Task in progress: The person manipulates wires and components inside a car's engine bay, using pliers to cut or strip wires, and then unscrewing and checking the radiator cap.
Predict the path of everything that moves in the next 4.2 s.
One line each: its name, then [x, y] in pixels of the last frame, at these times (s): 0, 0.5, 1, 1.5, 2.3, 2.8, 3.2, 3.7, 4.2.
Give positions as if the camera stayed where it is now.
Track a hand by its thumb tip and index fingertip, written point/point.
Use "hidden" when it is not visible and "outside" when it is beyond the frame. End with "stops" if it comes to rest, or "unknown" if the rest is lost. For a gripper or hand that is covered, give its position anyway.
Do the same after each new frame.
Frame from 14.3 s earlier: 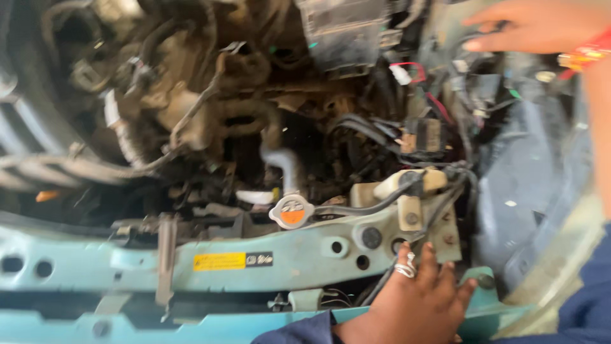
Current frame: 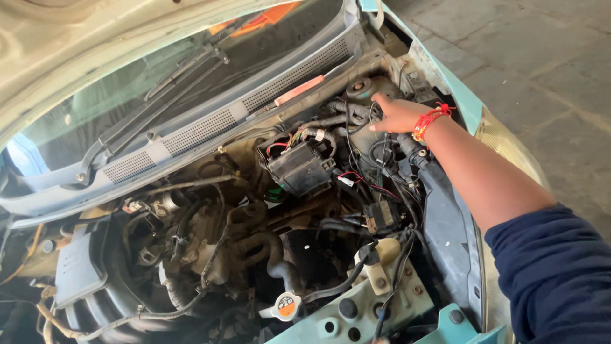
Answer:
thin black wire loop: [374, 113] [374, 113] [374, 113] [374, 113] [374, 113] [374, 113] [374, 117] [375, 124] [374, 126]
left hand: [413, 331]/[426, 323] [406, 314]/[403, 276] [388, 310]/[393, 284] [389, 305]/[392, 289] [389, 305]/[392, 289] [386, 306]/[392, 289] [387, 307]/[393, 289] stops
right hand: [374, 129]/[377, 100] [372, 130]/[375, 100] [370, 129]/[372, 100] [370, 130]/[372, 101] [369, 129]/[372, 107] [369, 130]/[367, 108] [370, 132]/[371, 114] [375, 139]/[372, 126] [377, 146]/[370, 127]

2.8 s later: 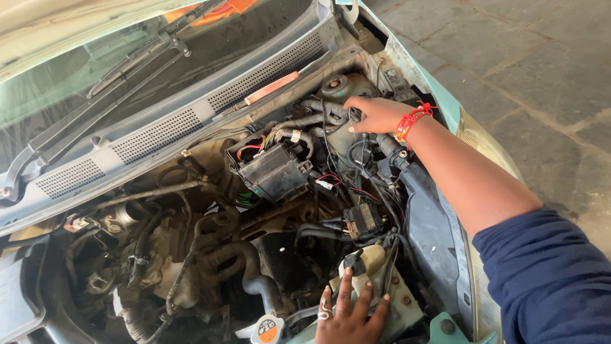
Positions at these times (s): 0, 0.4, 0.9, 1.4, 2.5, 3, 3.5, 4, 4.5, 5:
thin black wire loop: [353, 115] [356, 117] [357, 125] [355, 126] [351, 123] [350, 110] [347, 107] [353, 128] [345, 116] [347, 125]
left hand: [379, 316]/[384, 297] [380, 317]/[385, 297] [381, 321]/[386, 297] [382, 320]/[389, 297] outside/[388, 296] [399, 341]/[389, 297] [396, 338]/[390, 297] [384, 317]/[388, 297] [385, 318]/[389, 297] [395, 340]/[386, 286]
right hand: [352, 131]/[348, 108] [353, 133]/[352, 114] [358, 141]/[354, 126] [360, 147]/[352, 127] [348, 130]/[353, 127] [345, 110]/[353, 113] [342, 108]/[352, 103] [350, 149]/[350, 136] [340, 124]/[344, 120] [344, 133]/[346, 127]

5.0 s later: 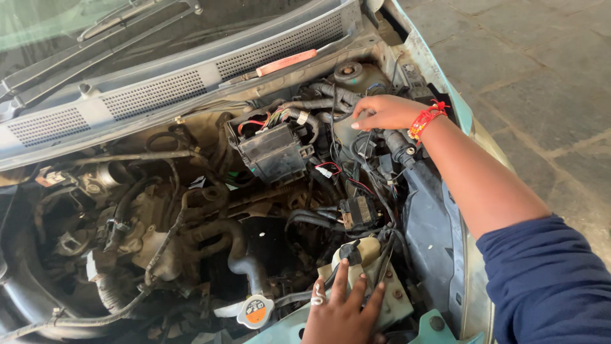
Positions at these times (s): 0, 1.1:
left hand: [383, 337]/[380, 284] [291, 269]/[281, 246]
right hand: [356, 127]/[358, 121] [363, 97]/[359, 80]

